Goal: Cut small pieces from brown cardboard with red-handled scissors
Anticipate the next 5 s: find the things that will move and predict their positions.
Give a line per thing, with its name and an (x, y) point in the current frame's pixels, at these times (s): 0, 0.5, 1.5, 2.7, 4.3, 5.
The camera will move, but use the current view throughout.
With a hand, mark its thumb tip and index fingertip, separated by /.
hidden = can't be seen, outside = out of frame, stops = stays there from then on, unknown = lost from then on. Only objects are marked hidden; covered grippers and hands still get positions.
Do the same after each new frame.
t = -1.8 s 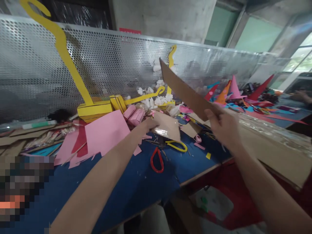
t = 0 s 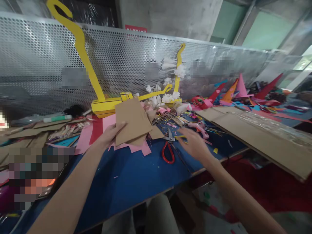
pink hot glue gun: (199, 129) (197, 128) (194, 122) (194, 120) (202, 122) (200, 120)
left hand: (125, 123)/(127, 125) (129, 128)/(127, 126) stops
right hand: (181, 136)/(179, 130) (201, 132)/(206, 137) (194, 126)/(195, 127) (194, 126)/(199, 122) (202, 128)/(205, 127) (201, 128)/(203, 126)

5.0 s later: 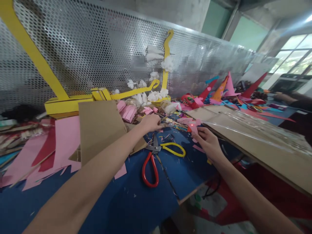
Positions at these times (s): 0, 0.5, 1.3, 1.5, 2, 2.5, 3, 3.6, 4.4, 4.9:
pink hot glue gun: (192, 125) (195, 126) (188, 126) (182, 124) (180, 125) (180, 125) (181, 125) (182, 125) (185, 124) (182, 124)
left hand: (162, 127)/(158, 127) (167, 127)/(161, 131) (154, 120)/(150, 123) (151, 116)/(145, 120) (153, 118)/(149, 122) (161, 123)/(155, 125) (160, 122)/(156, 126) (162, 124)/(157, 127) (162, 127)/(161, 125) (164, 129)/(161, 126)
right hand: (193, 133)/(195, 130) (195, 133)/(197, 131) (185, 131)/(187, 135) (179, 128)/(185, 136) (179, 129)/(185, 135) (179, 130)/(185, 136) (180, 130)/(186, 136) (181, 130)/(187, 136) (183, 129)/(188, 136) (180, 130)/(185, 136)

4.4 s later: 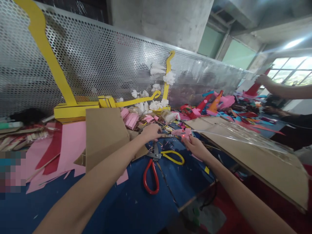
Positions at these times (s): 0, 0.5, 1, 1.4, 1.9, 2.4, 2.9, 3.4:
pink hot glue gun: (184, 134) (181, 134) (184, 134) (181, 136) (181, 136) (182, 138) (183, 144) (183, 144)
left hand: (162, 135)/(162, 133) (164, 137)/(161, 134) (159, 136)/(161, 139) (160, 136)/(163, 138) (155, 135)/(156, 136) (147, 133)/(150, 136) (117, 137)/(105, 152) outside/(64, 216)
right hand: (182, 138)/(187, 145) (179, 139)/(184, 144) (183, 137)/(187, 145) (179, 140)/(184, 146) (179, 140)/(183, 144) (186, 146)/(187, 143) outside outside

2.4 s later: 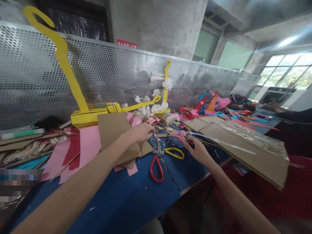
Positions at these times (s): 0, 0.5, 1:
left hand: (151, 133)/(154, 135) (130, 135)/(121, 147) (91, 195)/(105, 184)
right hand: (185, 143)/(186, 141) (239, 219)/(236, 212) outside/(136, 215)

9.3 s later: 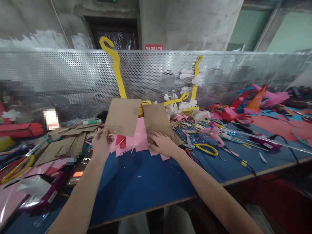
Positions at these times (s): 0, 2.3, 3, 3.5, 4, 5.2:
stack of brown cardboard sheets: (124, 117) (138, 139) (127, 133) (122, 115) (131, 112) (125, 117)
small brown cardboard square: (177, 139) (170, 139) (165, 124) (168, 127) (166, 128) (128, 128)
left hand: (109, 127)/(105, 131) (132, 138)/(121, 126) (136, 151)/(145, 142) (127, 134)/(132, 119) (119, 133)/(129, 128) (126, 129)/(125, 129)
right hand: (148, 145)/(146, 136) (166, 139)/(171, 132) (170, 121)/(171, 122) (174, 120)/(172, 122) (171, 121)/(170, 124) (165, 127)/(163, 125)

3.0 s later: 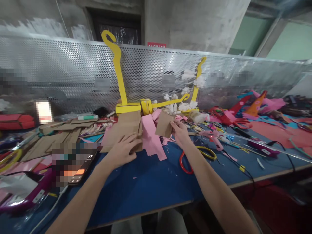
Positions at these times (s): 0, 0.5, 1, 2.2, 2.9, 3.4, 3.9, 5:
scissors with red and yellow handles: (193, 155) (193, 155) (193, 155) (193, 155) (193, 155) (193, 155) (193, 156) (163, 128)
stack of brown cardboard sheets: (125, 132) (121, 112) (130, 109) (124, 114) stops
small brown cardboard square: (165, 125) (168, 128) (165, 129) (126, 126) (140, 133) (139, 131) (138, 132) (133, 133)
left hand: (133, 151)/(143, 142) (125, 133)/(131, 117) (117, 131)/(127, 127) (124, 127)/(123, 127) (139, 135)/(137, 132) (137, 133)/(136, 132) (137, 134)/(135, 132) (131, 130)/(134, 129)
right hand: (171, 121)/(171, 123) (174, 121)/(172, 123) (172, 122)/(170, 125) (164, 127)/(163, 126) (152, 138)/(154, 142) (183, 153)/(186, 140) (197, 159)/(199, 159) (158, 135)/(162, 128)

